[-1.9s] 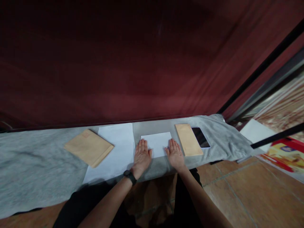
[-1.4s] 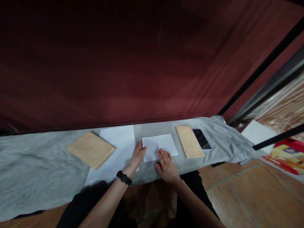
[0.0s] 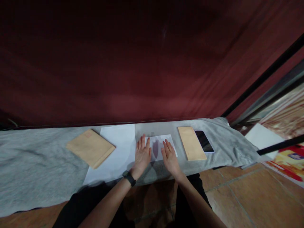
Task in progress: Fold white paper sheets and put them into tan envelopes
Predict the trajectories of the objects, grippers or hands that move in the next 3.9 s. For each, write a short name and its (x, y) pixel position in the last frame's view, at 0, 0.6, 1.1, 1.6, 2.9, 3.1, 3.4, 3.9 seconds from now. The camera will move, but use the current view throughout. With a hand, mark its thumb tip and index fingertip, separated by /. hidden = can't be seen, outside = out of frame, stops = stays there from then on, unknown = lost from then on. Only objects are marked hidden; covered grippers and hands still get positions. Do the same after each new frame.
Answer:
left hand: (149, 149)/(150, 139) (152, 149)/(148, 140) (147, 149)/(144, 140) (156, 160)/(157, 149) (152, 151)/(151, 142) (151, 151)/(148, 141) (148, 150)/(144, 142) (144, 147)/(142, 136)
right hand: (163, 151)/(163, 142) (158, 145)/(160, 137) (165, 146)/(170, 138) (158, 157)/(160, 148) (156, 144)/(158, 137) (160, 144)/(163, 136) (165, 147)/(169, 138) (160, 161)/(162, 149)

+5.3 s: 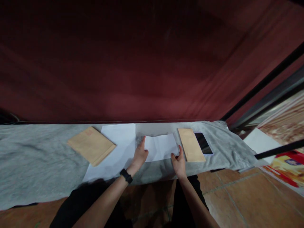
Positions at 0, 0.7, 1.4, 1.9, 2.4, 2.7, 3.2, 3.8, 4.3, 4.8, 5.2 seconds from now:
left hand: (145, 151)/(145, 137) (160, 163)/(160, 152) (165, 170)/(161, 156) (160, 166)/(153, 152) (155, 159)/(152, 148) (159, 157)/(159, 147) (159, 157)/(159, 147) (160, 157)/(157, 146) (160, 157)/(157, 146) (160, 157)/(157, 146) (157, 154)/(153, 143)
right hand: (173, 154)/(178, 146) (170, 156)/(170, 149) (165, 164)/(167, 152) (167, 163)/(172, 152) (169, 162)/(173, 151) (161, 155)/(162, 146) (159, 150)/(159, 143) (164, 150)/(167, 141) (167, 151)/(172, 142) (168, 152)/(173, 144) (169, 154)/(174, 145)

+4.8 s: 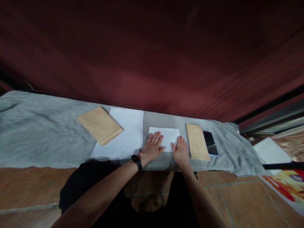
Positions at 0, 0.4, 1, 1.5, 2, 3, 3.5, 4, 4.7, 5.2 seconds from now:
left hand: (164, 148)/(163, 137) (162, 144)/(159, 133) (161, 143)/(162, 135) (163, 147)/(160, 135) (162, 148)/(161, 138) (148, 151)/(146, 141) (128, 148)/(127, 146) (137, 149)/(135, 148) (165, 142)/(165, 133) (162, 139)/(161, 130)
right hand: (173, 145)/(179, 138) (174, 146)/(180, 139) (162, 139)/(163, 133) (169, 138)/(172, 131) (171, 140)/(176, 133) (172, 140)/(176, 133) (172, 140)/(176, 133) (172, 140)/(176, 133) (171, 138)/(172, 131) (166, 136)/(168, 129)

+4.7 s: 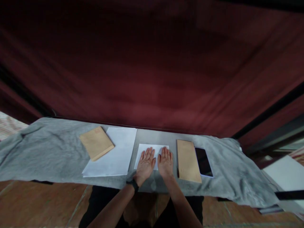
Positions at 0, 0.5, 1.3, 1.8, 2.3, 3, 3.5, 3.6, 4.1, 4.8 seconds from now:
left hand: (153, 160)/(154, 151) (150, 156)/(151, 148) (150, 159)/(146, 149) (148, 159)/(148, 151) (151, 153)/(149, 145) (150, 167)/(152, 156) (151, 165)/(150, 154) (153, 163)/(154, 152) (152, 155)/(152, 146) (149, 165)/(152, 154)
right hand: (159, 156)/(162, 148) (155, 154)/(158, 146) (163, 160)/(168, 152) (153, 160)/(153, 152) (158, 153)/(162, 146) (155, 166)/(158, 156) (160, 169)/(166, 158) (160, 166)/(164, 157) (158, 155)/(158, 148) (155, 164)/(156, 154)

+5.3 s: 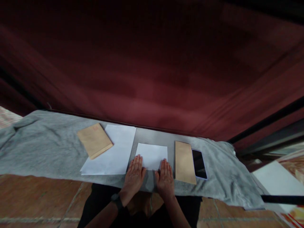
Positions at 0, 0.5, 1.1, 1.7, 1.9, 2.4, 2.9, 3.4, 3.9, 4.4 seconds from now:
left hand: (143, 169)/(142, 157) (149, 170)/(149, 159) (150, 156)/(152, 148) (146, 166)/(148, 156) (142, 171)/(146, 163) (142, 163)/(146, 163) (141, 152)/(141, 146) (143, 156)/(145, 147) (149, 159)/(147, 148) (145, 158)/(142, 149)
right hand: (156, 173)/(163, 162) (158, 173)/(163, 162) (156, 156)/(157, 149) (161, 161)/(163, 151) (158, 172)/(158, 162) (164, 169)/(161, 164) (169, 150)/(167, 149) (155, 160)/(155, 151) (157, 160)/(159, 150) (157, 164)/(160, 154)

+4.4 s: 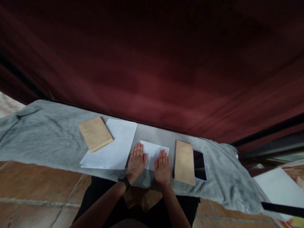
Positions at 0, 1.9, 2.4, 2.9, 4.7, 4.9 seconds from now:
folded white paper sheet: (152, 156) (149, 144) (154, 156) (150, 153) stops
left hand: (145, 155)/(142, 145) (143, 151)/(141, 151) (147, 157)/(145, 157) (144, 159)/(141, 162) (151, 172)/(154, 161) (150, 171)/(153, 160)
right hand: (156, 162)/(160, 152) (161, 164)/(165, 155) (167, 168)/(164, 159) (171, 152)/(168, 145) (165, 162)/(169, 155) (166, 160)/(167, 158)

